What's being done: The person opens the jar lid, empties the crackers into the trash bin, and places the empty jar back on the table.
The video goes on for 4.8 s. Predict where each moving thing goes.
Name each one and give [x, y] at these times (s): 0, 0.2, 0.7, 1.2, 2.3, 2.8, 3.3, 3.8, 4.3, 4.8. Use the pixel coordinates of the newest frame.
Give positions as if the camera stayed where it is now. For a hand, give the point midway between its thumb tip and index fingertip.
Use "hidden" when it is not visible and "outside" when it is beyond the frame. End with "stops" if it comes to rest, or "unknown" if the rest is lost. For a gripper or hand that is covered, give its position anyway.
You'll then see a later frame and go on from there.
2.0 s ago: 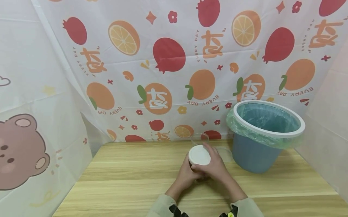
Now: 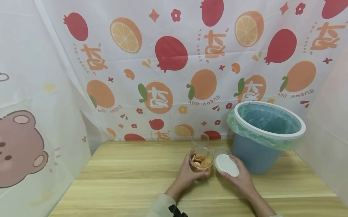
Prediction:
right hand: [218, 164] [216, 165] [215, 169] [215, 171] [211, 167] [212, 163] [219, 151] [275, 123] [287, 113] [286, 116]

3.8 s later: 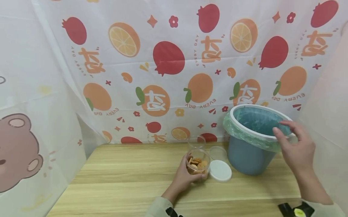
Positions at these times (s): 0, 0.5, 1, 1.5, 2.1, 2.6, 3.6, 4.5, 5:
clear plastic cracker jar: [198, 163] [198, 164] [198, 164] [198, 163] [198, 163] [198, 163] [198, 151] [219, 108] [228, 101]
bunch of round crackers: [197, 165] [197, 165] [198, 165] [198, 165] [197, 164] [197, 164] [198, 152] [218, 113] [229, 107]
left hand: [189, 162] [189, 163] [189, 162] [189, 163] [189, 162] [189, 162] [190, 149] [211, 108] [222, 101]
right hand: [269, 125] [280, 116] [279, 119] [280, 121] [282, 122] [282, 122] [279, 123] stops

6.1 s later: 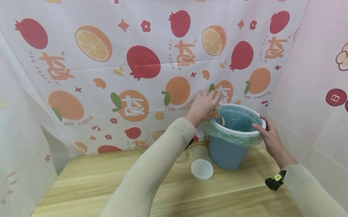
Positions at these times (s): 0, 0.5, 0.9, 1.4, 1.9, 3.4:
clear plastic cracker jar: [213, 106] [217, 104] [219, 102] [220, 99] [212, 109] [175, 155]
left hand: [208, 106] [209, 104] [212, 105] [213, 102] [202, 106] [168, 157]

